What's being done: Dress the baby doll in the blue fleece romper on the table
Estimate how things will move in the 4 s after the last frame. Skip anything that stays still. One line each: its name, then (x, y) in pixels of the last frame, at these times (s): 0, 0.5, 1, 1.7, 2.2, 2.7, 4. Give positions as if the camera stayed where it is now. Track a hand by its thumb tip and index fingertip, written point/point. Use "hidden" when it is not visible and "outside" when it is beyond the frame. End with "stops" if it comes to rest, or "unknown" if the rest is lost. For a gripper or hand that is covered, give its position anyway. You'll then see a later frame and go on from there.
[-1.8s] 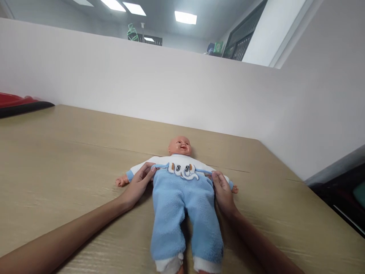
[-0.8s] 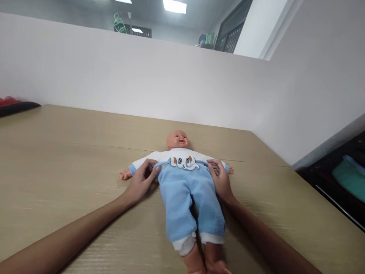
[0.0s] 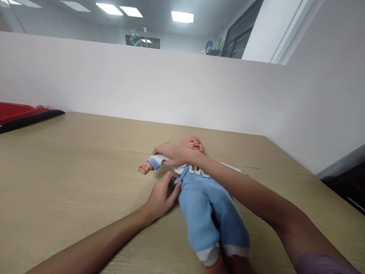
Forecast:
baby doll in white onesie: (201, 186) (197, 184) (194, 187) (195, 185) (194, 183) (193, 182) (191, 178)
blue fleece romper: (208, 205) (204, 203) (201, 205) (200, 202) (197, 199) stops
left hand: (181, 185)/(179, 184) (171, 180)/(171, 177) (164, 169)/(161, 169) (178, 178)/(163, 172) (171, 176)/(167, 166) (168, 170)/(164, 168) (160, 178)/(160, 171)
right hand: (162, 164)/(154, 160) (187, 166)/(173, 164) (177, 167)/(167, 171) (173, 162)/(173, 160) (169, 157)/(166, 159) (171, 157)/(165, 155) (177, 148)/(176, 152)

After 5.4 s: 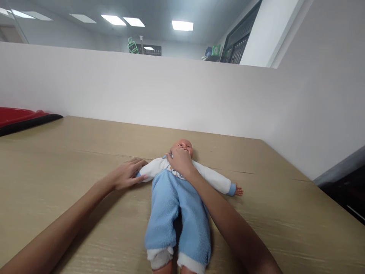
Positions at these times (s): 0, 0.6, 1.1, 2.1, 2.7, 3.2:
left hand: (149, 177)/(150, 169) (161, 174)/(160, 168) (159, 169)/(158, 163) (165, 161)/(161, 165) (196, 172)/(194, 168) (205, 179)/(204, 180)
right hand: (168, 153)/(171, 155) (167, 154)/(169, 154) (174, 156)/(174, 155) (198, 153)/(197, 154) (223, 196)/(221, 174) (212, 176)/(218, 167)

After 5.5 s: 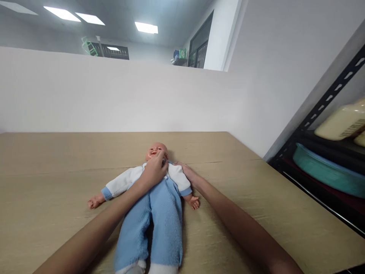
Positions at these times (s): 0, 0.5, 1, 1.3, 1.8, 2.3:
blue fleece romper: (153, 210) (152, 209) (152, 208) (152, 207) (153, 206) (158, 201)
left hand: (166, 161)/(168, 161) (162, 162)/(165, 161) (163, 162)/(165, 162) (178, 174)/(174, 173) (177, 174)/(172, 175) (174, 168)/(172, 167)

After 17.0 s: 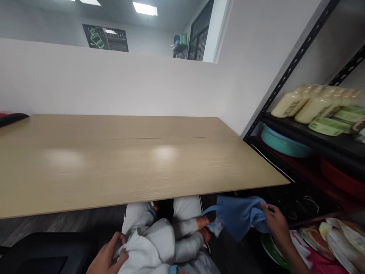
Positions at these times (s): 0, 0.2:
blue fleece romper: (240, 215) (268, 211)
right hand: (262, 203)/(263, 207) (276, 201)/(278, 205)

